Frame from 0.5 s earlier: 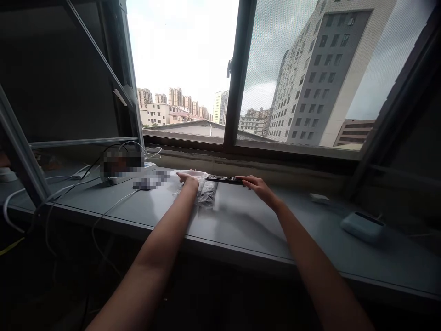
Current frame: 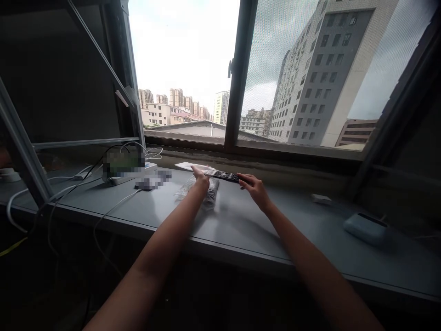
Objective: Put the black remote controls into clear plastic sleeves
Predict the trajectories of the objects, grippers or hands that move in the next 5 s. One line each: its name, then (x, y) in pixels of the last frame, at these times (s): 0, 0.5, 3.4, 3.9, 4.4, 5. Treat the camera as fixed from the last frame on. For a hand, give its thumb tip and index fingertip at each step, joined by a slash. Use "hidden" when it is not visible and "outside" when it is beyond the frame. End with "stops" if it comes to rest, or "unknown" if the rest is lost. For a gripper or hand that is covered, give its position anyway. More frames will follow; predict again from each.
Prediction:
black remote control: (223, 176) (220, 181) (230, 190) (226, 199) stops
clear plastic sleeve: hidden (194, 167) (230, 190) (226, 200) stops
right hand: (238, 179)/(235, 173) (230, 193)/(225, 181) (232, 195)/(232, 190) (229, 207)/(223, 198) (242, 183)/(239, 187) (244, 196)/(242, 198)

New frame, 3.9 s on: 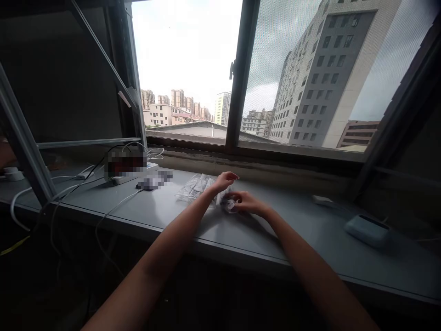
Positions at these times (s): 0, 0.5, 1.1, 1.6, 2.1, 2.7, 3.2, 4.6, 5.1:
left hand: (233, 183)/(237, 179) (231, 181)/(235, 176) (236, 184)/(241, 183) (234, 184)/(241, 183) (229, 182)/(238, 181) (224, 177)/(230, 174) (224, 178)/(231, 177) (223, 181)/(229, 179) (220, 181)/(229, 181)
right hand: (230, 207)/(224, 198) (243, 184)/(240, 188) (245, 196)/(243, 199) (244, 197)/(241, 198) (245, 198)/(241, 198) (245, 199)/(241, 198) (245, 199)/(241, 198) (237, 196)/(235, 196) (231, 191)/(230, 194)

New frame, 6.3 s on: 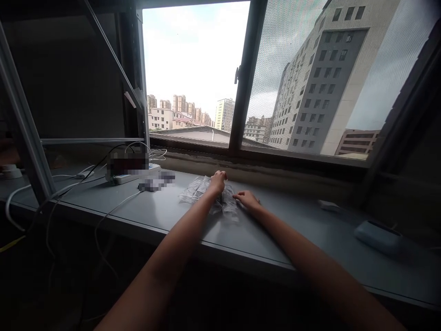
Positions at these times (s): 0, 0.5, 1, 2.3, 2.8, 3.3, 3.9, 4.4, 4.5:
black remote control: (229, 201) (242, 198) (244, 188) (224, 176) (224, 177) (230, 175) stops
clear plastic sleeve: (229, 203) (242, 198) (244, 186) (222, 176) (225, 177) (229, 176) stops
left hand: (219, 181)/(227, 180) (222, 181)/(227, 181) (236, 172)/(240, 181) (215, 174)/(221, 174) (218, 174)/(222, 173) (222, 172)/(227, 172) (223, 171)/(228, 171) (221, 172)/(226, 171) (220, 172)/(225, 171)
right hand: (233, 195)/(233, 198) (244, 190)/(241, 191) (247, 181)/(244, 183) (240, 181)/(238, 187) (241, 183)/(232, 180) (243, 181)/(237, 178) (248, 179)/(241, 177) (241, 183)/(235, 181) (240, 184)/(234, 181)

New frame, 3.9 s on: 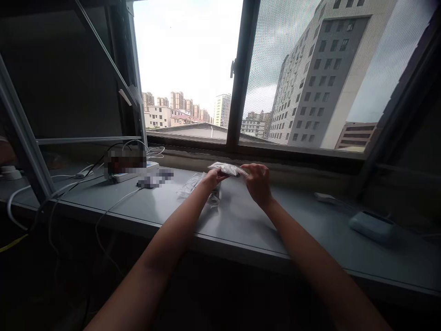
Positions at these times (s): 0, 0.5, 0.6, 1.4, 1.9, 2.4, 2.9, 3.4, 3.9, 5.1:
black remote control: (228, 169) (227, 172) (227, 171) (243, 168) (264, 175) (264, 178) (255, 187) (256, 197) (257, 197) (260, 197)
clear plastic sleeve: (227, 169) (225, 170) (225, 170) (221, 171) (219, 172) (228, 183) (228, 182) (228, 180) (231, 180) (235, 181)
right hand: (245, 174)/(238, 172) (238, 178)/(232, 176) (237, 179)/(231, 176) (267, 161)/(262, 160) (291, 168)/(282, 170) (286, 168)/(281, 170) (257, 179)/(254, 184) (251, 190)/(251, 196) (252, 190)/(252, 194) (248, 179)/(250, 178)

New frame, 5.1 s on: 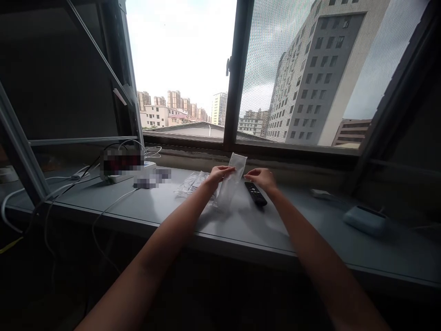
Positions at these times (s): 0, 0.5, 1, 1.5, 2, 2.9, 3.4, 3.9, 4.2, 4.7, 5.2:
clear plastic sleeve: (232, 179) (234, 179) (247, 171) (258, 174) (259, 180) (236, 185) (242, 191) stops
left hand: (237, 169)/(234, 169) (239, 170)/(235, 171) (250, 187)/(252, 185) (250, 199)/(246, 196) (246, 200)/(243, 200) (230, 183)/(230, 188) (238, 190)/(234, 192) (241, 189)/(236, 179) (225, 177)/(227, 178) (214, 177)/(213, 173) (213, 178)/(212, 172)
right hand: (245, 177)/(247, 176) (248, 164)/(245, 165) (254, 161)/(254, 163) (273, 163)/(271, 163) (275, 166)/(275, 166) (258, 175)/(261, 176) (254, 186)/(253, 186) (255, 186)/(254, 184) (258, 185)/(255, 184) stops

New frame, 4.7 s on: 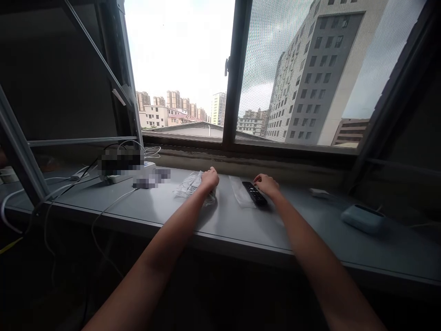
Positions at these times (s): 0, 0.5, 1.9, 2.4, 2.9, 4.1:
remote control wrapped in a plastic sleeve: (211, 195) (211, 195) (211, 195) (212, 192) (214, 189) (223, 171)
left hand: (213, 177)/(212, 173) (213, 178)/(211, 172) (213, 177)/(214, 174) (217, 183)/(213, 179) (218, 184)/(217, 181) (218, 166)/(218, 168)
right hand: (258, 184)/(254, 183) (259, 183)/(254, 181) (253, 184)/(254, 184) (253, 186)/(252, 186) (255, 184)/(251, 185) (248, 183)/(249, 183)

